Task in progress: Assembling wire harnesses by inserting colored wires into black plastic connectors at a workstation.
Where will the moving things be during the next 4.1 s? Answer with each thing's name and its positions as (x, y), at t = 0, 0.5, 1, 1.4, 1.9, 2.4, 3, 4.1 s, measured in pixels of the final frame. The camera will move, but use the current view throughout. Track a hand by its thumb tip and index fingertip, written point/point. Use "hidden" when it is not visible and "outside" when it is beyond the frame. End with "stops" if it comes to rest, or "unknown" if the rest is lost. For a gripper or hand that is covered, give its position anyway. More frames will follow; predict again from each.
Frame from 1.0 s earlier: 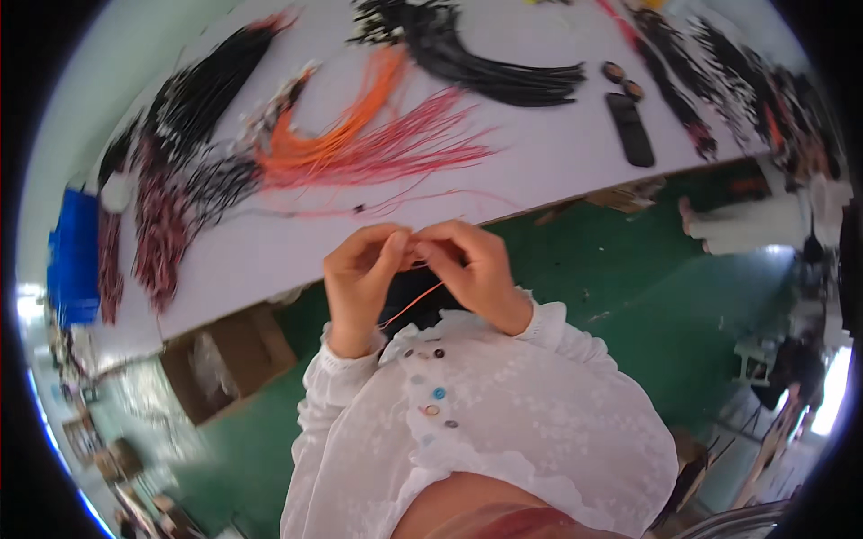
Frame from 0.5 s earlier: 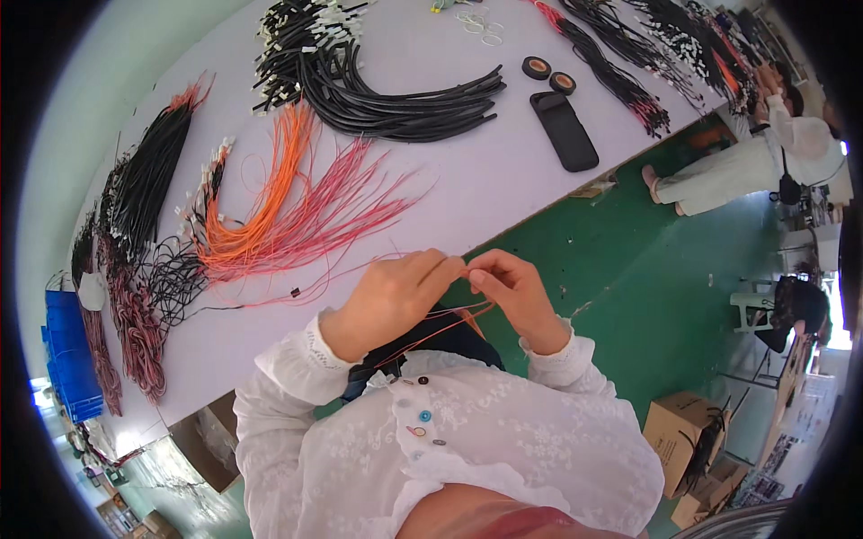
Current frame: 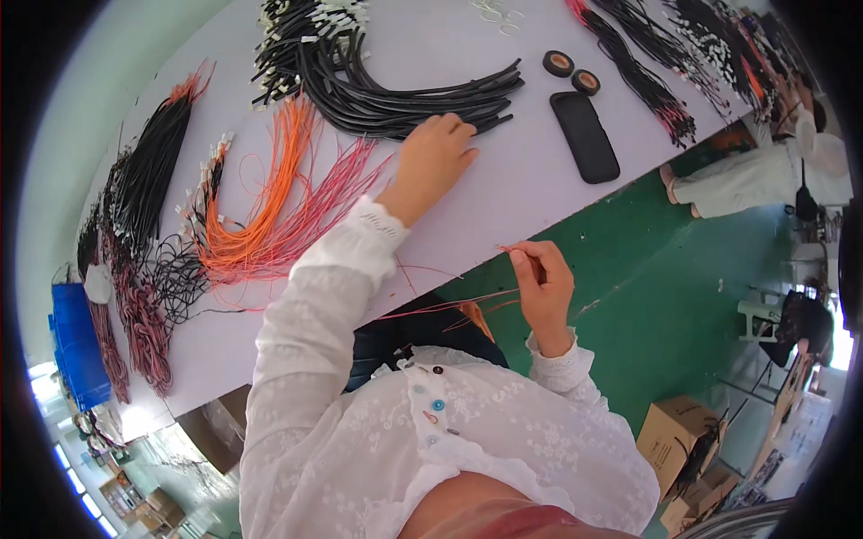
red and orange wire bunch: (475, 299) (471, 320) (330, 416) (300, 432) (300, 422) (301, 419) (293, 420) (286, 424)
black sleeved cable: hidden (262, 79) (257, 424) (253, 430) (255, 424) (258, 423) (265, 416) (258, 454)
left hand: (473, 147)/(473, 133) (314, 80)/(321, 71) (271, 427)/(271, 404) (266, 437)/(264, 415) (268, 432)/(269, 410) (270, 431)/(271, 410) (275, 420)/(271, 404) (245, 443)/(237, 446)
right hand: (520, 252)/(517, 248) (526, 266)/(521, 262) (342, 384)/(333, 384) (300, 410)/(288, 413) (302, 403)/(286, 408) (305, 398)/(284, 406) (304, 402)/(272, 416) (327, 399)/(321, 390)

